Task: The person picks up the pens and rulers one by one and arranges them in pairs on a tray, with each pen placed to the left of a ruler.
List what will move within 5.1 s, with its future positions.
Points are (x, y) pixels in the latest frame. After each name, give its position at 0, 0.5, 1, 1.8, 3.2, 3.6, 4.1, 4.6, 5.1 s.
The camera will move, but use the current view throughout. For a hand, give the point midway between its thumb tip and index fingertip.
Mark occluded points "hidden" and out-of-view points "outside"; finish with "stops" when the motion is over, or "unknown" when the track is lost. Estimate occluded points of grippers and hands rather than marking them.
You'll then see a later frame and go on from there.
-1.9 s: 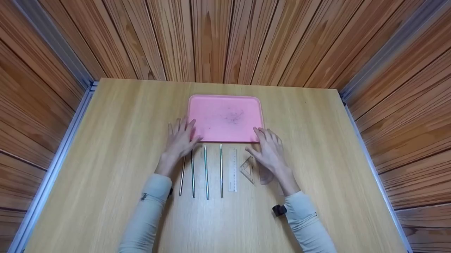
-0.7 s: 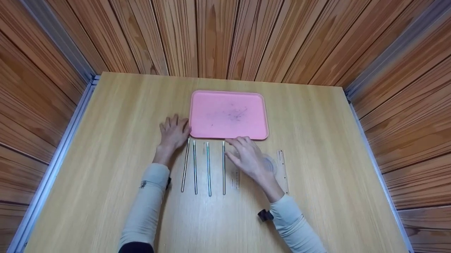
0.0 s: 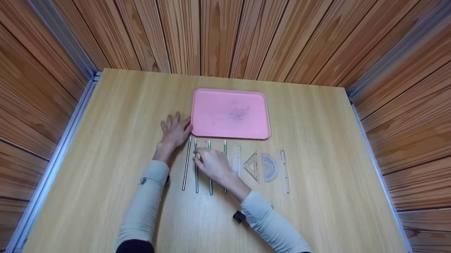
red metallic pencil: (187, 164) (187, 164) (187, 164) (189, 164) (212, 142) (215, 131) (213, 124) (207, 121) (205, 119)
right hand: (197, 155) (194, 156) (191, 160) (190, 154) (213, 131) (215, 125) (215, 117) (209, 114) (207, 113)

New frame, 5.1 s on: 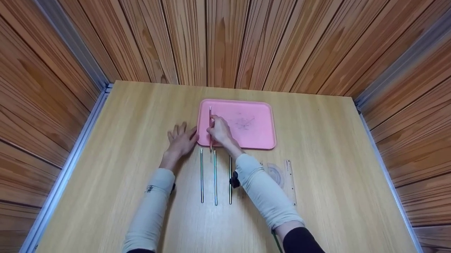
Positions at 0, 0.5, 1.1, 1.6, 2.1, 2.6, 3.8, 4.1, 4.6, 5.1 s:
right hand: (212, 123) (210, 125) (208, 127) (206, 127) (213, 128) (225, 140) (243, 164) stops

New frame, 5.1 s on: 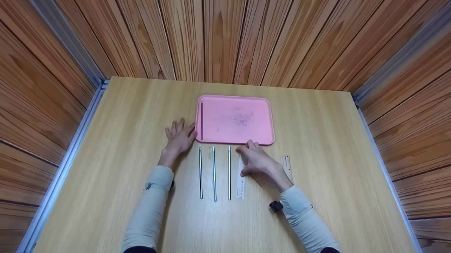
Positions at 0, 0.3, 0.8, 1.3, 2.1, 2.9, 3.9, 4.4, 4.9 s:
short clear ruler: (241, 176) (242, 175) (237, 166) (236, 160) (228, 135) (221, 124) (213, 123) stops
right hand: (241, 163) (243, 163) (240, 150) (239, 141) (234, 117) (225, 107) (215, 120) (213, 123) (214, 125)

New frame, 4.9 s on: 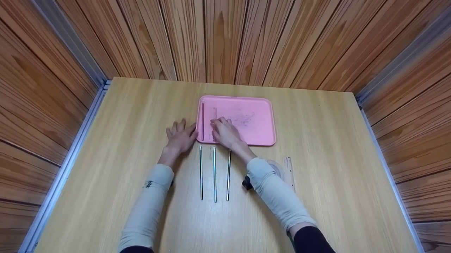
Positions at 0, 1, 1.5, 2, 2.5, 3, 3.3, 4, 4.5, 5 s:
dark metallic pencil: (201, 173) (201, 173) (201, 173) (201, 173) (200, 176) (201, 177) (200, 176) (202, 170) (207, 162) (215, 151)
right hand: (215, 126) (204, 136) (201, 147) (199, 155) (200, 160) (198, 160) (198, 159) (201, 152) (207, 144) (215, 135)

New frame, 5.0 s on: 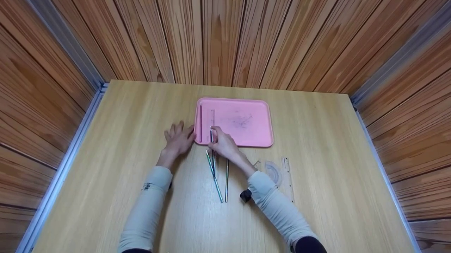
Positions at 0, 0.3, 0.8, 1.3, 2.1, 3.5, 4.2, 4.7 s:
dark metallic pencil: (213, 153) (215, 148) (219, 138) (221, 131) (222, 126) stops
right hand: (214, 136) (216, 132) (221, 126) (224, 121) (225, 116) (221, 119) (228, 126) (233, 134)

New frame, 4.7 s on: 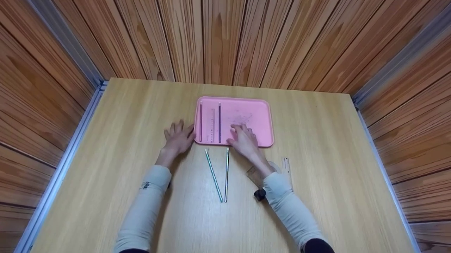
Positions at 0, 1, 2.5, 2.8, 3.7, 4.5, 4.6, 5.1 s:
clear triangular set square: (254, 173) (254, 173) (254, 173) (253, 173) (254, 172) (253, 170) (253, 171) (251, 163)
right hand: (233, 133) (242, 145) (255, 168) (255, 168) (260, 164) (260, 161) (259, 160) (258, 152)

